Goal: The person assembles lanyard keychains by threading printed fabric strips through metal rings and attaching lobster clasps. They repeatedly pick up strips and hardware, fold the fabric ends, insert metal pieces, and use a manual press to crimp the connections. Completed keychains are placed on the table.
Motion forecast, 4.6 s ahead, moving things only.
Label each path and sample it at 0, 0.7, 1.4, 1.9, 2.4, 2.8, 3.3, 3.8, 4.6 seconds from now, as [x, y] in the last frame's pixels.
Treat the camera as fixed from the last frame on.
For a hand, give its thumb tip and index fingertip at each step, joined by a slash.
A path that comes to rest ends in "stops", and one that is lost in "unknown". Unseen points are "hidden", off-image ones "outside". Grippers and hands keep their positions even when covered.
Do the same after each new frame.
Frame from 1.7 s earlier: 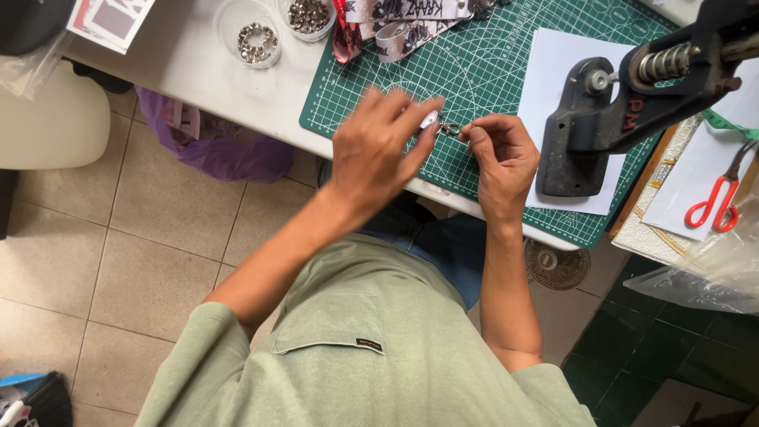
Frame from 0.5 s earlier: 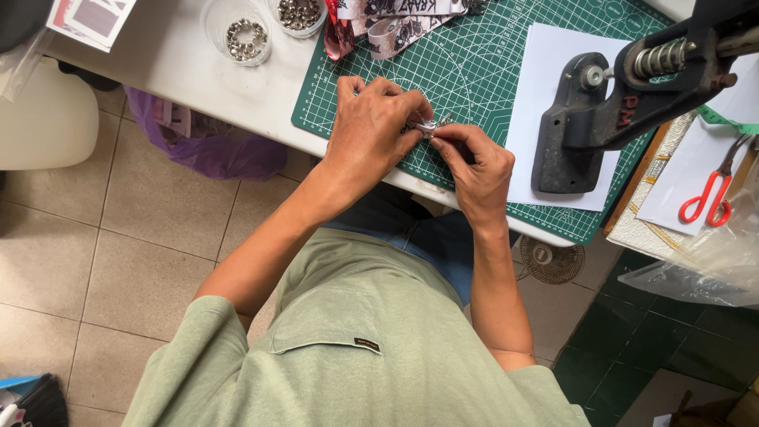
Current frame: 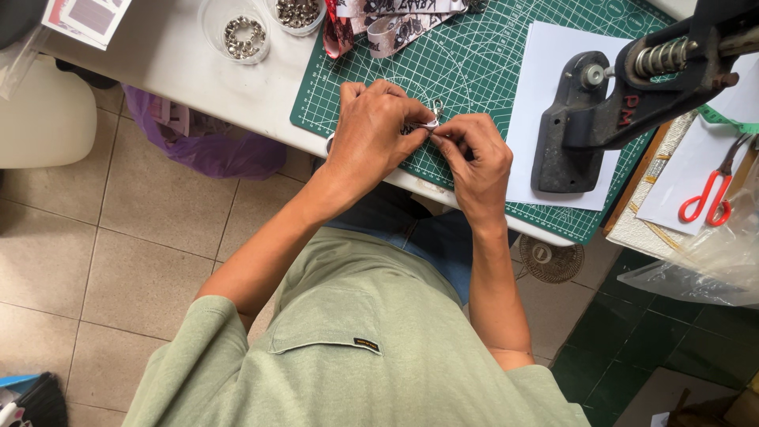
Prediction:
white printed lanyard with metal clasp: [421, 123] [424, 126] [419, 128] [423, 146] [431, 144] [427, 145] [417, 117] [418, 130] [470, 147]
left hand: [429, 131]/[428, 118] [433, 136]/[431, 126] [429, 141]/[428, 128] [432, 157]/[438, 127] [439, 154]/[442, 139] [436, 158]/[431, 144] [394, 116]/[395, 104] [412, 148]/[406, 110] [468, 153]/[464, 134]
right hand: [433, 136]/[438, 130] [435, 132]/[438, 117] [435, 138]/[445, 110] [440, 156]/[444, 147] [444, 152]/[446, 143] [448, 152]/[449, 142] [460, 139]/[458, 124] [465, 144]/[463, 120] [498, 166]/[503, 152]

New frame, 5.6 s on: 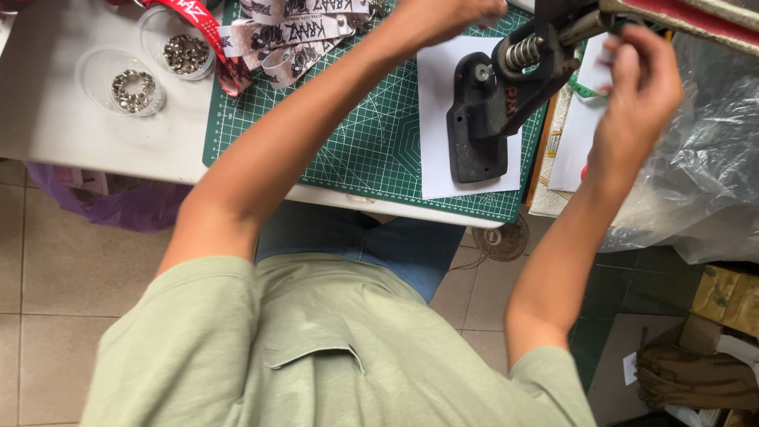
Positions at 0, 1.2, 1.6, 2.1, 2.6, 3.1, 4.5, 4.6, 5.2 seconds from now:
white printed lanyard with metal clasp: hidden [490, 38] [486, 20] hidden hidden hidden hidden hidden hidden
white printed lanyard with metal clasp: hidden hidden hidden hidden hidden outside [171, 164] [148, 167] [129, 174]
left hand: [506, 3]/[500, 6] [485, 36]/[483, 29] [478, 10]/[476, 4] outside unknown
right hand: [624, 53]/[626, 34] [524, 26]/[509, 25] [514, 22]/[497, 9] [543, 32]/[531, 26] [593, 117]/[586, 106] [512, 158]/[501, 137] [209, 94]/[191, 79] [156, 76]/[144, 63] [114, 50]/[115, 50]

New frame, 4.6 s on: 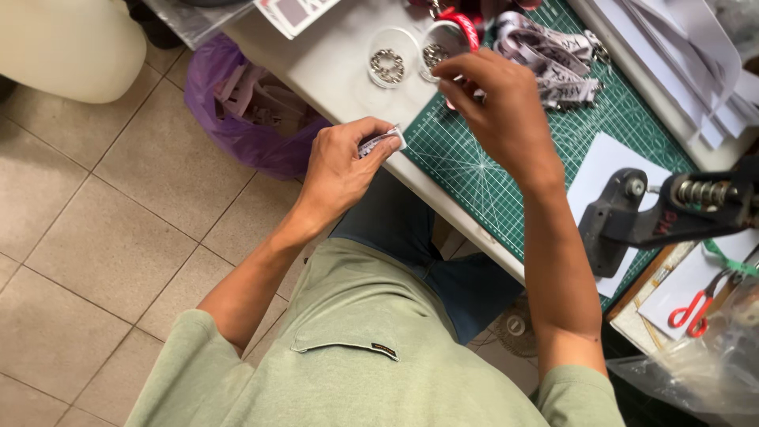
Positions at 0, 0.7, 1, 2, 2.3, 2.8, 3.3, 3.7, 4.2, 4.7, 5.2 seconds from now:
white printed lanyard with metal clasp: [382, 142] [357, 138] [376, 154] [473, 190] [474, 193] [481, 197] [478, 199] [479, 203] [492, 202] [509, 214] [523, 258]
small silver rivet post: hidden hidden [448, 103] [493, 200] [491, 199] [492, 203] hidden hidden hidden hidden hidden
left hand: [398, 140]/[395, 135] [365, 115]/[371, 110] [388, 132]/[396, 128] [490, 192]/[489, 184] [495, 198]/[494, 186] [494, 204]/[498, 190] [494, 205]/[501, 194] [494, 209]/[503, 197] [505, 211]/[510, 201] [511, 221]/[517, 212] [520, 257]/[529, 252]
right hand: [438, 86]/[436, 74] [398, 49]/[400, 49] [455, 94]/[461, 95] [498, 207]/[497, 198] [493, 205]/[496, 198] [495, 207]/[497, 193] [493, 207]/[494, 195] [494, 209]/[496, 199] [501, 211]/[514, 192] [505, 218]/[525, 212] [505, 249]/[532, 254]

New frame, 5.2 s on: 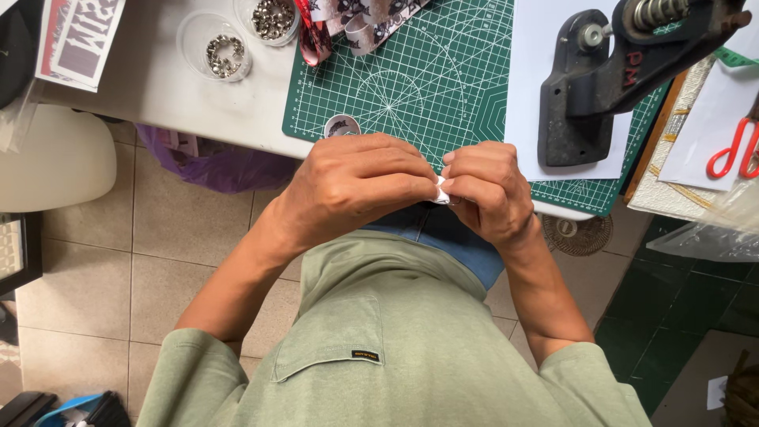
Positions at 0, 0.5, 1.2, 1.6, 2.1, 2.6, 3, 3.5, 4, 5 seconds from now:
white printed lanyard with metal clasp: [439, 190] [443, 204] [455, 204] [450, 206] [452, 218] [450, 224] [451, 223] [455, 226] [440, 134] [382, 107]
left hand: [427, 193]/[430, 185] [430, 206]/[438, 198] [436, 209]/[447, 195] [432, 209]/[446, 194] [432, 221]/[446, 208] [430, 229]/[446, 216] [431, 231]/[445, 216] [437, 229]/[452, 214] [433, 134]/[427, 122] outside
right hand: [428, 183]/[450, 179] [430, 208]/[458, 202] [442, 206]/[469, 199] [441, 196]/[466, 202] [443, 216]/[466, 210] [439, 221]/[464, 215] [436, 222]/[463, 213] [437, 219]/[465, 217] [447, 126]/[454, 119] [465, 93]/[461, 69]

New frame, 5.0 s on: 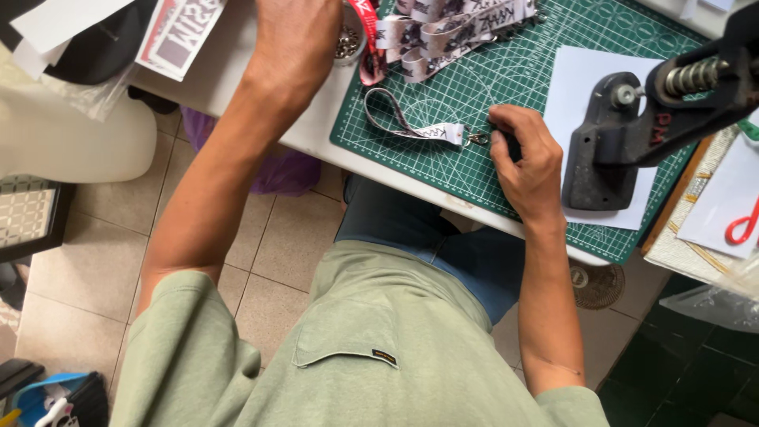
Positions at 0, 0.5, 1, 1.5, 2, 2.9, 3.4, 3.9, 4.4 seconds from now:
white printed lanyard with metal clasp: [417, 128] [417, 128] [417, 128] [417, 128] [448, 133] [446, 136] [449, 136] [451, 140] [446, 147]
small silver rivet cap: hidden hidden [439, 112] [471, 154] [462, 142] hidden hidden hidden hidden
left hand: [343, 18]/[338, 14] [328, 23]/[327, 24] [436, 111]/[439, 104] [465, 162]/[467, 146] [449, 145]/[450, 123] [455, 142]/[449, 136] [454, 145]/[452, 133] [451, 144]/[455, 135] [444, 157]/[435, 141]
right hand: [496, 131]/[495, 109] [491, 137]/[488, 121] [488, 147]/[500, 132] [482, 158]/[484, 150] [466, 147]/[467, 137] [457, 145]/[467, 130] [456, 147]/[464, 134] [459, 150]/[464, 142] [479, 157]/[482, 149]

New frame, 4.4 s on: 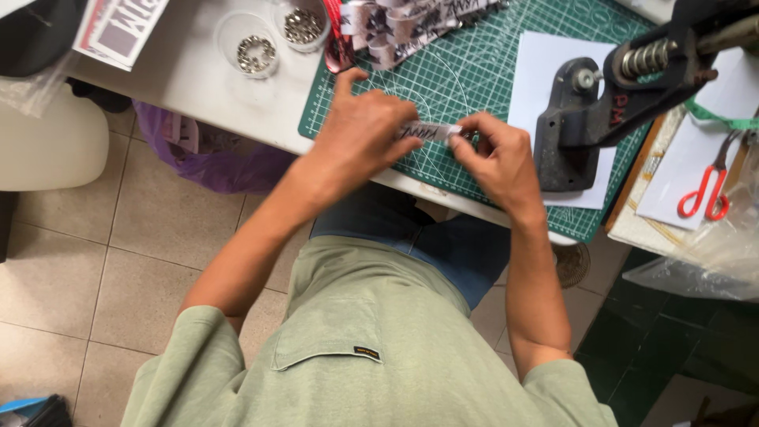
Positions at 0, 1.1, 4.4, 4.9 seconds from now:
white printed lanyard with metal clasp: [422, 130] [407, 100] [418, 71] [448, 97]
left hand: [420, 142]/[410, 126] [395, 104]/[389, 89] outside [454, 106]/[451, 89]
right hand: [453, 141]/[456, 133] [457, 114]/[459, 103] [456, 109]/[458, 100] [460, 117]/[463, 96]

